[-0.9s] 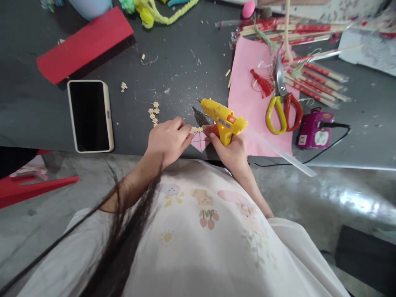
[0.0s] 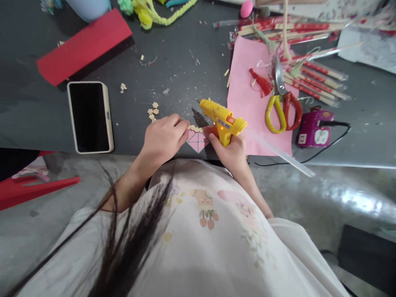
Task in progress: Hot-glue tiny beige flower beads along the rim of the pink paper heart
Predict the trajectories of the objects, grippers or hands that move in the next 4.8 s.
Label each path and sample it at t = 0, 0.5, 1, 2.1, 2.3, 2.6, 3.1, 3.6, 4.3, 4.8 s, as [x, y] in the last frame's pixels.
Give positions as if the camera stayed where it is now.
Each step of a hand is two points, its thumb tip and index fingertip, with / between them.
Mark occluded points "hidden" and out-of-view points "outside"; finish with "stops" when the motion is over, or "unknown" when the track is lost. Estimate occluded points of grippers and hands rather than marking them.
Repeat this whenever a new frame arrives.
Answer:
left hand: [188, 130]/[186, 127] [187, 130]/[185, 127] [188, 131]/[185, 129] [188, 131]/[186, 131] [188, 130]/[185, 131] [190, 132]/[186, 132] [192, 131]/[184, 134] [192, 132]/[187, 129] [189, 132]/[188, 128] [186, 135]/[186, 135]

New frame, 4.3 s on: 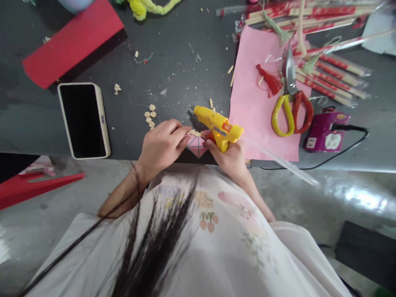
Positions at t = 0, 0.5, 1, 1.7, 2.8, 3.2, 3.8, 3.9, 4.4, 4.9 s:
yellow hot glue gun: [218, 125] [218, 125] [219, 126] [219, 126] [221, 125] [230, 124] [222, 123] stops
left hand: [189, 136]/[188, 131] [185, 140]/[186, 139] [186, 141]/[187, 138] [185, 140]/[186, 130] [189, 150]/[193, 136] [190, 149]/[195, 137] [192, 143]/[196, 136] [190, 138]/[192, 131] [192, 135]/[189, 130] [193, 135]/[189, 127]

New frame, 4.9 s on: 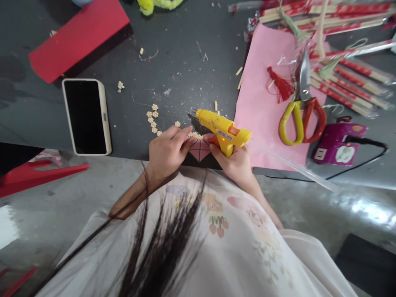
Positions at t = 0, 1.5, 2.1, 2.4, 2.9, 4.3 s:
yellow hot glue gun: [223, 129] [213, 128] [234, 126] [229, 128] stops
right hand: [211, 145]/[206, 139] [202, 143]/[197, 137] [214, 144]/[211, 139] [212, 145]/[210, 139] [213, 145]/[208, 140] [211, 146]/[206, 140]

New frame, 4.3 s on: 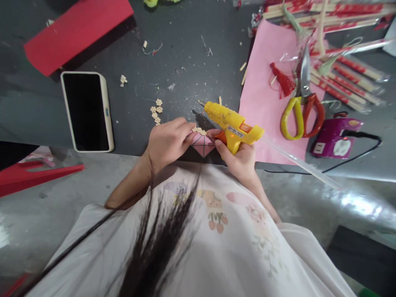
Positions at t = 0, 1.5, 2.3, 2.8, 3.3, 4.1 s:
yellow hot glue gun: [231, 123] [230, 124] [230, 124] [238, 121] [243, 120] [253, 124]
left hand: [198, 133]/[194, 128] [200, 131]/[201, 123] [195, 134]/[192, 127] [194, 132]/[191, 129] [196, 133]/[192, 128] [158, 133]/[156, 131]
right hand: [216, 141]/[211, 135] [216, 140]/[211, 135] [217, 140]/[211, 135] [219, 139]/[215, 134] [222, 137]/[222, 132] [228, 142]/[231, 136]

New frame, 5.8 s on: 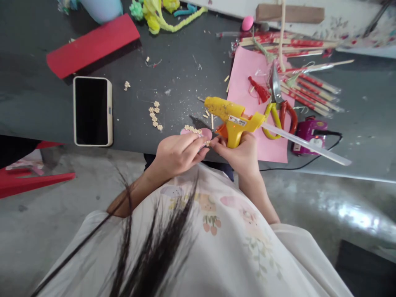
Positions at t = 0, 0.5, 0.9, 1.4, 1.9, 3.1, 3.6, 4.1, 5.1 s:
yellow hot glue gun: [234, 116] [231, 104] [242, 100] [250, 102] [251, 114] [242, 115] [241, 116] [240, 116] [238, 116]
tiny beige flower bead: [207, 144] [209, 129] [212, 133] [217, 134] [218, 140] [207, 145] [206, 147] [207, 146] [207, 143]
left hand: [206, 149]/[203, 143] [197, 139]/[201, 134] [210, 136]/[209, 135] [178, 150]/[170, 159] [177, 154]/[179, 146] [200, 147]/[206, 146] [198, 148]/[204, 147] [210, 149]/[203, 148] [200, 147]/[202, 142]
right hand: [212, 142]/[220, 144] [212, 128]/[218, 123] [212, 130]/[223, 121] [219, 131]/[229, 120] [220, 139]/[230, 128] [206, 148]/[218, 132] [202, 148]/[219, 133] [207, 144]/[217, 132] [207, 142]/[217, 132]

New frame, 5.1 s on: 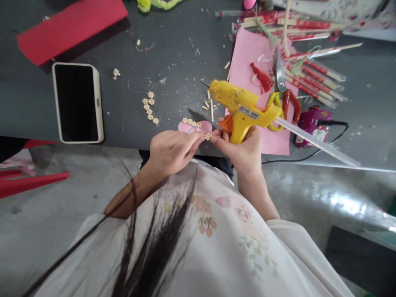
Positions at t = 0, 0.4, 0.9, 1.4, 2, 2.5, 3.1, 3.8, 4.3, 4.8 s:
yellow hot glue gun: [242, 106] [223, 101] [232, 100] [263, 110] [225, 99] [216, 101] [213, 106] [211, 106] stops
pink paper heart: [195, 129] [198, 132] [200, 130] [200, 130] [201, 130] [200, 131] [199, 132] [199, 135] stops
tiny beige flower bead: [208, 136] [207, 127] [206, 117] [206, 117] [206, 117] [205, 118] hidden hidden hidden hidden
left hand: [200, 141]/[202, 136] [195, 137]/[197, 131] [198, 138]/[202, 127] [196, 137]/[199, 128] [195, 137]/[200, 128] [194, 137]/[200, 127] [195, 137]/[198, 129] stops
right hand: [208, 135]/[218, 124] [207, 123]/[213, 122] [211, 120]/[217, 120] [248, 126]/[245, 130] [211, 120]/[213, 115] [209, 121]/[209, 117] [205, 124]/[206, 117] [205, 124]/[205, 118] stops

